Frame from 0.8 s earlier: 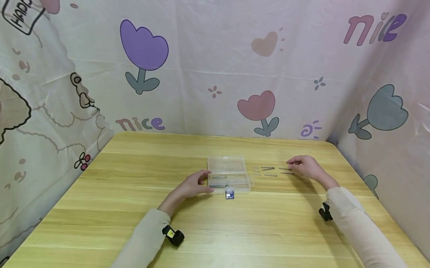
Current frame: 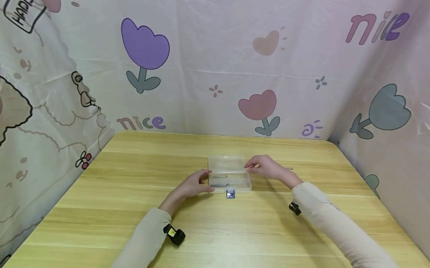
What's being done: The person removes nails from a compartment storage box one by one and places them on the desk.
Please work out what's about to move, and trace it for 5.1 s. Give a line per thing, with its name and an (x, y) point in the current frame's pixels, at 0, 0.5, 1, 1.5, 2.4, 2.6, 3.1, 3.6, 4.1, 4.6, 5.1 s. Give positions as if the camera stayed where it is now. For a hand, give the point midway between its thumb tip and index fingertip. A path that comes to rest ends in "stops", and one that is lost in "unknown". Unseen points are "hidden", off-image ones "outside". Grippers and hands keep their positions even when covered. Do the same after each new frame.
silver metal nail: (220, 176) (220, 176) (220, 176) (219, 176) (220, 177) (220, 177) (220, 177) (223, 172) (233, 164) (251, 164) (267, 165)
right hand: (243, 170) (226, 176) (221, 178) (219, 179) (219, 180) (219, 180) (219, 180) (222, 174) (231, 167) (250, 166) (267, 167)

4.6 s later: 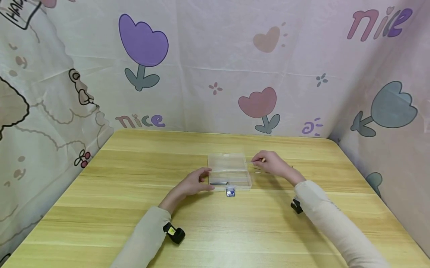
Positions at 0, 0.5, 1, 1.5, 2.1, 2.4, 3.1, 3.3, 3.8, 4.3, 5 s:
silver metal nail: (251, 162) (267, 164) (287, 169) (289, 175) stops
right hand: (250, 164) (267, 165) (286, 172) (288, 176) (288, 177) (289, 177) (288, 173) (280, 171) (246, 175) (223, 181) (217, 186)

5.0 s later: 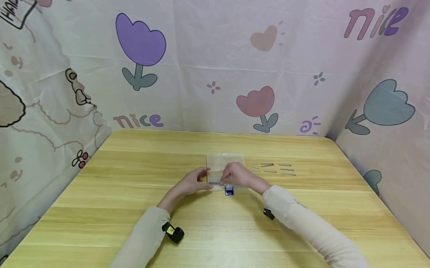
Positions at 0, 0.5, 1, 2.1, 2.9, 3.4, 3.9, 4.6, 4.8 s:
silver metal nail: (216, 182) (216, 182) (215, 183) (215, 182) (225, 169) (251, 163) (267, 160) (291, 162) (295, 162)
right hand: (216, 185) (214, 186) (211, 186) (210, 186) (222, 171) (249, 164) (265, 161) (291, 163) (295, 164)

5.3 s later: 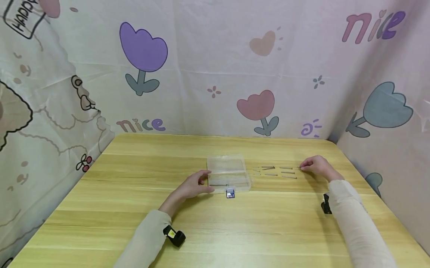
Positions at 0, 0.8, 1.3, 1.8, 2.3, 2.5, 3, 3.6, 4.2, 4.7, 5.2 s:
right hand: (299, 170) (300, 171) (298, 168) (272, 156) (240, 171) (232, 179) (216, 187) (211, 189) stops

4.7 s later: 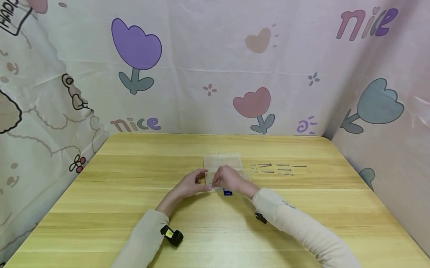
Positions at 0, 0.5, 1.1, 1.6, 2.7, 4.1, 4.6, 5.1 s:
silver metal nail: (213, 186) (214, 184) (215, 175) (229, 169) (271, 165) (298, 171) stops
right hand: (208, 188) (208, 189) (211, 176) (227, 171) (271, 166) (298, 172) stops

